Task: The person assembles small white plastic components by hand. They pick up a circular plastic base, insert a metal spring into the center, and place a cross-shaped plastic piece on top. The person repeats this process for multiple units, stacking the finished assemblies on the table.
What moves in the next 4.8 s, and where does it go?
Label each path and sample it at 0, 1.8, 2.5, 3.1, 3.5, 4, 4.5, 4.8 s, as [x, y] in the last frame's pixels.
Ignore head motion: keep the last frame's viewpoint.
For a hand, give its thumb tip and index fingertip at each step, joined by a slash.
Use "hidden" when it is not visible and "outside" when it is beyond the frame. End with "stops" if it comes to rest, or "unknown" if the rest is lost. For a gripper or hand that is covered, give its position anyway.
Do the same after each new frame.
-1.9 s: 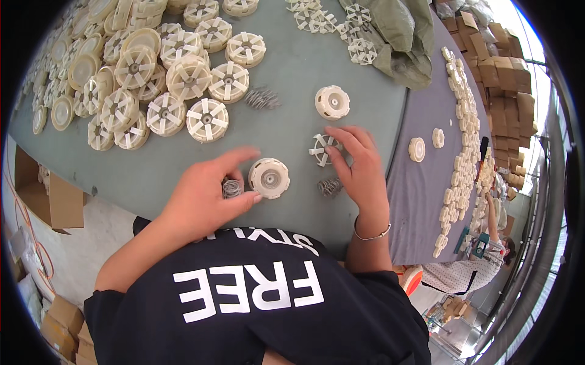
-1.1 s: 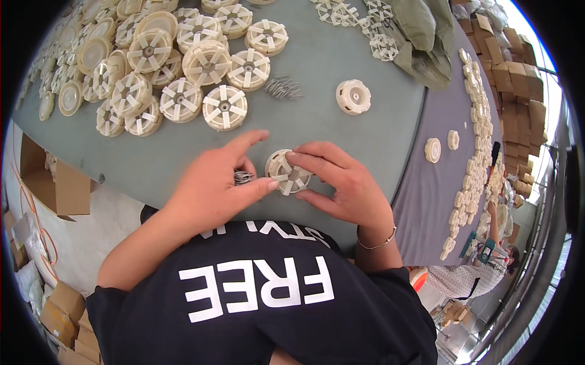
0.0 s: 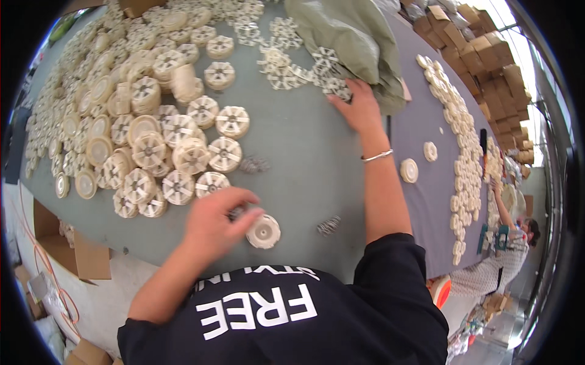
bunch of metal springs: [238, 213] [254, 258] [220, 241] [239, 233] [241, 238] [148, 189] hidden hidden
round white plastic base: [263, 231] [263, 231] [263, 231] [265, 232] [263, 233] [177, 149] [189, 88] [189, 88]
white spoked plastic piece: [337, 89] [297, 187] [297, 187] [298, 195] [263, 234] [175, 149] hidden hidden
round white plastic base: [409, 171] [409, 171] [409, 171] [409, 171] [409, 171] [408, 168] [286, 190] [284, 196]
round white plastic base: [430, 151] [430, 151] [430, 151] [430, 151] [430, 151] [430, 151] [423, 142] [392, 144]
metal coil spring: hidden [267, 246] [271, 237] [266, 232] hidden hidden hidden hidden
left hand: [256, 213]/[251, 201] [269, 260]/[266, 267] [241, 243]/[244, 236] [264, 251]/[251, 218] [257, 248]/[253, 214] [174, 187]/[156, 151] [277, 229]/[284, 189] [279, 220]/[278, 182]
right hand: [333, 97]/[348, 81] [275, 257]/[264, 237] [276, 246]/[264, 234] [306, 210]/[301, 177] [281, 247]/[263, 224] [396, 168]/[410, 157] [411, 127]/[421, 124] [387, 139]/[392, 132]

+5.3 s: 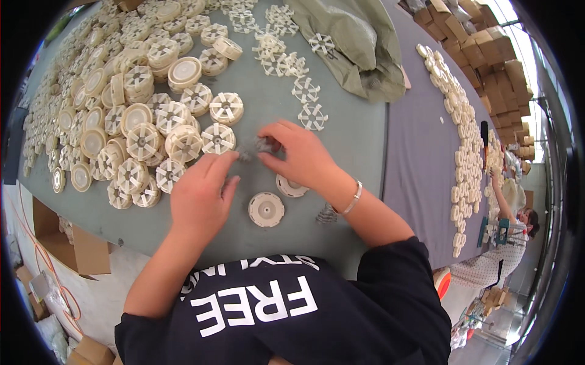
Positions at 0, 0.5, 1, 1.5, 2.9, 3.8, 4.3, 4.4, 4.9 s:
bunch of metal springs: hidden [247, 190] [213, 196] [226, 219] [243, 219] [259, 225] [259, 207] [262, 202] hidden
round white plastic base: [266, 210] [266, 210] [266, 210] [266, 209] [266, 212] [163, 93] stops
white spoked plastic piece: [313, 117] [313, 117] [313, 117] [317, 140] [266, 213] [162, 90] stops
white spoked plastic piece: [305, 90] [305, 90] [305, 90] [308, 113] [306, 107] [331, 146] [335, 148] [335, 148] [332, 153]
tangled clump of metal springs: [265, 145] [274, 186] [215, 191] hidden hidden hidden hidden hidden hidden
metal coil spring: hidden hidden hidden hidden hidden [268, 192] [297, 173] [294, 173] [288, 189]
left hand: [237, 184]/[237, 151] [268, 186]/[274, 167] [201, 162]/[227, 159] [248, 220]/[251, 213] [258, 223]/[255, 194] [270, 206]/[278, 201] [279, 210]/[277, 182] [280, 206]/[274, 166] [283, 209]/[280, 174]
right hand: [263, 159]/[261, 137] [285, 197]/[285, 175] [274, 218]/[264, 207] [328, 130]/[325, 117] [281, 232]/[263, 199] [334, 143]/[333, 141] [298, 189]/[298, 168] [305, 183]/[301, 163] [337, 169]/[337, 144]

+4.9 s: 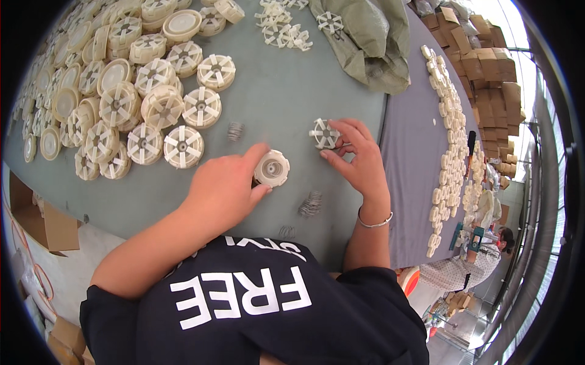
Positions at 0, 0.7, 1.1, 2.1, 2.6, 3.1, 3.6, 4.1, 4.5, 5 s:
bunch of metal springs: hidden hidden [241, 179] hidden hidden hidden hidden [346, 317] [349, 189] [362, 128]
round white plastic base: [271, 168] [272, 169] [272, 169] [226, 120] [216, 152] [124, 30] hidden hidden hidden hidden
white spoked plastic piece: [324, 134] [320, 137] [274, 168] [225, 121] [216, 152] [125, 30] hidden hidden hidden hidden
metal coil spring: [235, 130] [235, 130] [235, 130] [236, 124] [237, 121] [308, 108] [300, 84] stops
left hand: [265, 189]/[265, 150] [264, 182]/[274, 156] [266, 180]/[259, 149] [222, 143]/[214, 110] [227, 180]/[213, 135] [134, 54]/[125, 36] unknown
right hand: [325, 152]/[329, 126] [322, 153]/[327, 126] [278, 189]/[282, 155] [317, 126]/[323, 105] [239, 133]/[234, 114] [289, 104]/[302, 103] [289, 237]/[300, 224] [300, 240]/[309, 226] [425, 243]/[427, 252] [417, 203]/[424, 193]

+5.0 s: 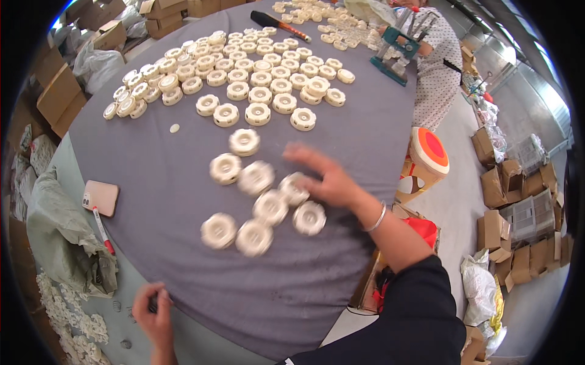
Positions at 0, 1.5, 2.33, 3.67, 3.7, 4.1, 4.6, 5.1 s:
bunch of metal springs: [154, 303] [139, 260] hidden hidden hidden outside outside outside
metal coil spring: [126, 344] [126, 344] [126, 344] [126, 344] [126, 344] [126, 344] [126, 344] [131, 355]
round white plastic base: hidden hidden [182, 329] outside stops
round white plastic base: hidden [138, 243] [157, 312] outside stops
round white plastic base: hidden [117, 228] [154, 267] [163, 328] [163, 328] [163, 328] [164, 329] outside
left hand: [163, 292]/[162, 289] [142, 245]/[141, 242] [180, 322]/[166, 316] outside/[157, 363] outside/[154, 364] outside outside outside
right hand: [295, 187]/[290, 157] [152, 160]/[163, 151] [149, 255]/[143, 237] [129, 327]/[120, 318] [141, 344]/[131, 335] outside [171, 344]/[154, 328] [138, 357]/[130, 350]

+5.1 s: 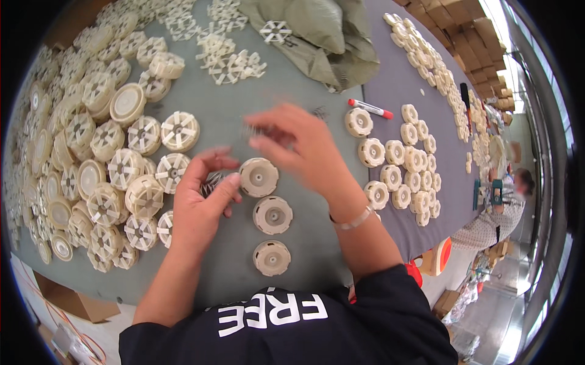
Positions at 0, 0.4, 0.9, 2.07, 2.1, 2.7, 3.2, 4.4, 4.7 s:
bunch of metal springs: [213, 184] [225, 195] [233, 200] [225, 200] [228, 200] [214, 194] [217, 199] [237, 250] [222, 213]
metal coil spring: [256, 130] [253, 182] hidden hidden hidden hidden hidden hidden hidden
round white plastic base: [358, 122] [358, 122] [358, 122] [358, 122] [358, 122] [361, 122] [297, 177] stops
left hand: [236, 177]/[235, 162] [250, 193]/[248, 179] [257, 204]/[255, 166] [236, 179]/[250, 189] [237, 179]/[250, 187] [203, 161]/[225, 166] [220, 169]/[226, 158] [255, 215]/[260, 232] [232, 177]/[239, 182]
right hand: [257, 142]/[256, 126] [267, 194]/[272, 176] [271, 198]/[269, 174] [271, 213]/[272, 186] [271, 213]/[273, 185] [370, 119]/[374, 115] [325, 168]/[330, 156] [285, 205]/[292, 187] [266, 183]/[262, 168]

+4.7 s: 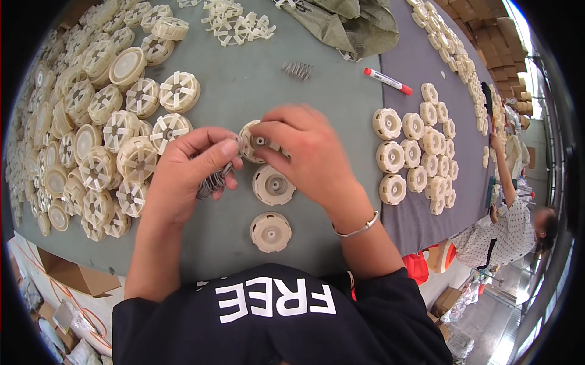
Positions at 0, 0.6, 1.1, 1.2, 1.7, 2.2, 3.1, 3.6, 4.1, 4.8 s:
bunch of metal springs: [215, 178] [223, 205] [233, 243] [231, 229] [277, 206] [246, 198] [261, 192] [262, 197] [258, 202] [266, 218]
round white plastic base: [387, 123] [387, 123] [387, 123] [387, 123] [387, 123] [387, 123] [347, 118] stops
round white plastic base: [390, 157] [390, 157] [380, 167] [352, 163] [334, 168] stops
round white plastic base: [393, 189] [393, 189] [343, 177] [312, 194] [303, 210] stops
round white plastic base: hidden [414, 200] [356, 218] [326, 236] stops
metal coil spring: hidden hidden hidden hidden [305, 207] [361, 156] [353, 116] [348, 119] stops
left hand: [226, 137]/[237, 145] [234, 186]/[244, 168] [234, 251]/[251, 223] [231, 229]/[247, 204] [288, 219]/[295, 190] [254, 189]/[268, 168] [264, 193]/[273, 168] [275, 201]/[276, 177] [283, 207]/[278, 190] [277, 196]/[288, 197]
right hand: [266, 147]/[261, 130] [271, 242]/[267, 225] [330, 206]/[342, 172] [339, 188]/[354, 152] [301, 216]/[294, 197] [356, 168]/[363, 145] [348, 121]/[353, 108] [296, 202]/[292, 180] [301, 214]/[304, 184] [312, 202]/[319, 173]

